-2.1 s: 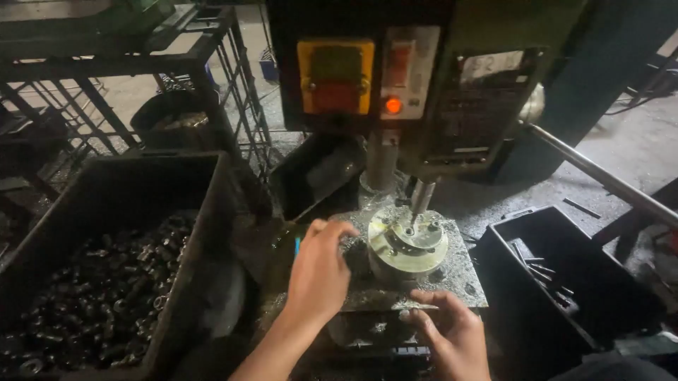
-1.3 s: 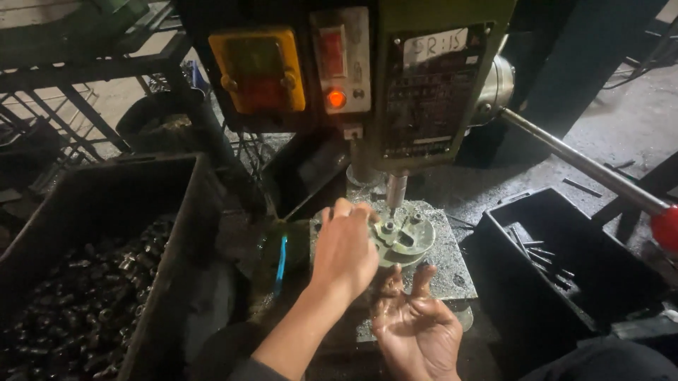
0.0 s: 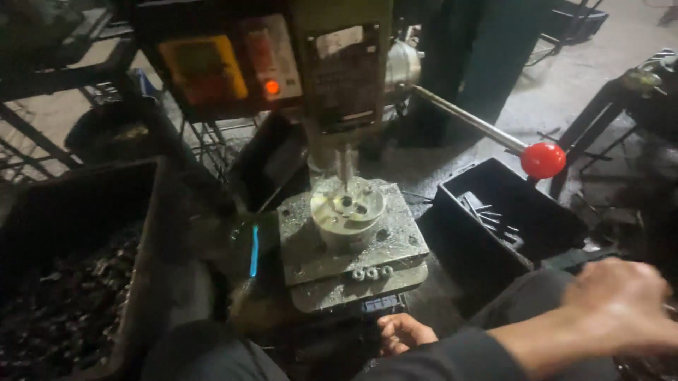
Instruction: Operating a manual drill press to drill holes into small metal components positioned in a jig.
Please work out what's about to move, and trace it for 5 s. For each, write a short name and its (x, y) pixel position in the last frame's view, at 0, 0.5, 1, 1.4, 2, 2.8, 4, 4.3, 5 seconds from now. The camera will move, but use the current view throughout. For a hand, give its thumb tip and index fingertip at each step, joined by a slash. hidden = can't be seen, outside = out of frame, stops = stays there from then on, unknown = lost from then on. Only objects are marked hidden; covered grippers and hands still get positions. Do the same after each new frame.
blue toothbrush: (254, 250) (254, 250) (254, 250) (254, 250) (254, 250) (254, 250) (254, 250) (254, 250) (252, 224)
round metal jig locking plate: (358, 205) (358, 205) (358, 205) (358, 205) (358, 205) (358, 205) (352, 186) stops
small metal bushing: hidden hidden (246, 198) (299, 180) (337, 177) (338, 185) stops
left hand: (677, 322)/(631, 306) (299, 259)/(321, 228) (247, 209)/(244, 186) (307, 192)/(304, 163) (331, 186)/(327, 149) (337, 193)/(335, 147) (248, 227)/(234, 223) (259, 237)/(246, 239) (257, 242)/(224, 233)
right hand: (387, 329)/(381, 327) (359, 307)/(353, 279) (314, 242)/(294, 171) (376, 221)/(368, 207) (393, 221)/(388, 212) (385, 232)/(382, 224) (368, 246)/(366, 212) (367, 228)/(364, 191) (355, 192)/(372, 170)

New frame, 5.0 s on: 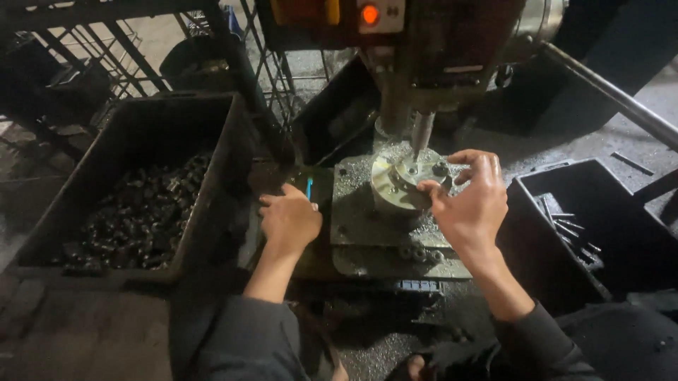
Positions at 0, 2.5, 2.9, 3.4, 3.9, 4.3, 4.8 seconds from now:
blue toothbrush: (309, 190) (401, 196) (341, 174) (311, 186) (306, 201) stops
drill press feed handle with red knob: (614, 93) outside (636, 90) (610, 117) (566, 106) stops
left hand: (311, 208)/(281, 192) (389, 216)/(402, 189) (328, 228)/(325, 171) (312, 228)/(298, 184) (305, 209)/(274, 177) (151, 207)/(147, 213) (145, 243)/(142, 243)
right hand: (425, 182)/(451, 162) outside (648, 248)/outside (605, 261)/outside (464, 252)/(453, 235) (445, 254)/(432, 246) (440, 253)/(426, 250)

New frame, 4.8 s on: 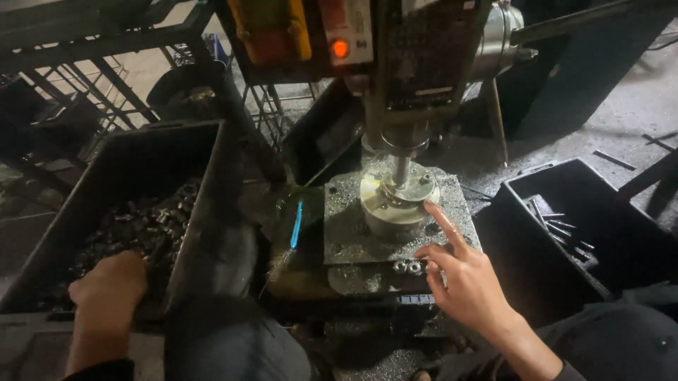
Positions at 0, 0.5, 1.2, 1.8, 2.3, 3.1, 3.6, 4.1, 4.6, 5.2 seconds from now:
small metal bushing: hidden hidden hidden hidden hidden (170, 227) (162, 210) (346, 200) hidden hidden
left hand: (136, 276)/(133, 276) (137, 280)/(130, 275) (131, 282)/(131, 282) (133, 286)/(125, 277) (121, 252)/(144, 249) (177, 232)/(168, 219) (176, 216)/(160, 206) (340, 203)/(355, 187) (360, 199)/(375, 187) (386, 196)/(392, 184)
right hand: (432, 264)/(418, 262) (436, 263)/(422, 261) (433, 263)/(419, 261) (430, 262)/(416, 261) (432, 262)/(416, 262) (437, 231)/(435, 203) (425, 197)/(419, 166) (432, 191)/(436, 167) (446, 266)/(441, 236) (432, 259)/(444, 235)

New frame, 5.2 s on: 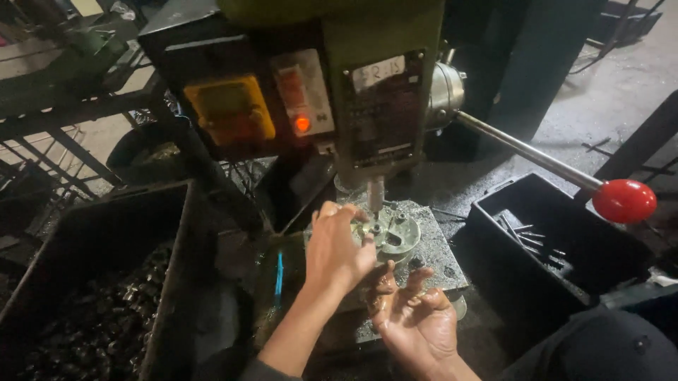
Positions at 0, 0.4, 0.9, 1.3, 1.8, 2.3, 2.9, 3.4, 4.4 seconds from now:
small metal bushing: (375, 230) (369, 225) (400, 291) hidden hidden hidden hidden hidden hidden
small metal bushing: hidden hidden hidden (303, 231) (316, 238) (339, 223) (332, 226) (332, 228) (340, 225)
left hand: (368, 242)/(371, 229) (375, 232)/(367, 219) (379, 261)/(373, 241) (306, 253)/(316, 221) (313, 251)/(314, 210) (338, 240)/(346, 206) (330, 244)/(339, 213) (330, 245)/(339, 213) (334, 238)/(345, 203)
right hand: (422, 300)/(430, 274) (413, 299)/(422, 284) (426, 269)/(400, 282) unknown

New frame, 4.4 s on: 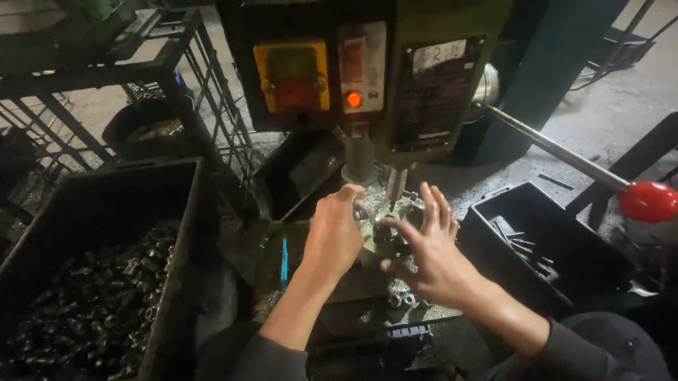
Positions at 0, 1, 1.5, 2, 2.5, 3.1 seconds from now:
blue toothbrush: (284, 261) (284, 261) (284, 261) (284, 261) (284, 261) (292, 249)
small metal bushing: (360, 213) (391, 210) (391, 212) (398, 221) stops
left hand: (349, 226)/(362, 193) (380, 215)/(391, 188) (377, 217)/(380, 176) (324, 219)/(325, 189) (285, 238)/(270, 221) (294, 260)/(275, 259)
right hand: (381, 268)/(382, 224) (445, 255)/(447, 246) (447, 255)/(444, 249) (445, 273)/(438, 246) (448, 262)/(445, 256) (411, 227)/(435, 193)

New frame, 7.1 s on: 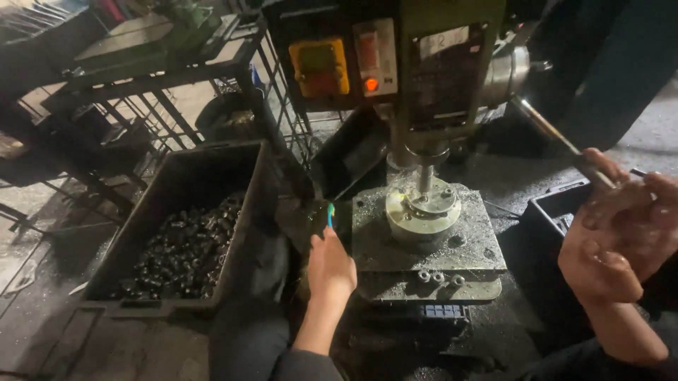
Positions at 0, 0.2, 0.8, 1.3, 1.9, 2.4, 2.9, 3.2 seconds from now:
blue toothbrush: (329, 220) (332, 223) (325, 235) stops
drill press feed handle with red knob: (565, 142) (571, 154) (510, 160) stops
small metal bushing: hidden hidden hidden hidden hidden hidden (196, 222) (227, 220)
left hand: (337, 260)/(326, 230) (328, 246)/(331, 236) (283, 238)/(273, 220) (188, 285)/(184, 285) (185, 279)/(181, 280) (176, 272)/(171, 276) (204, 230)/(202, 208) (231, 225)/(229, 211)
right hand: (612, 247)/(652, 182) (597, 268)/(642, 206) (463, 274)/(460, 263) (459, 281)/(445, 267) (453, 290)/(435, 276) (450, 287)/(434, 278) (446, 282)/(434, 268) (447, 286)/(432, 269)

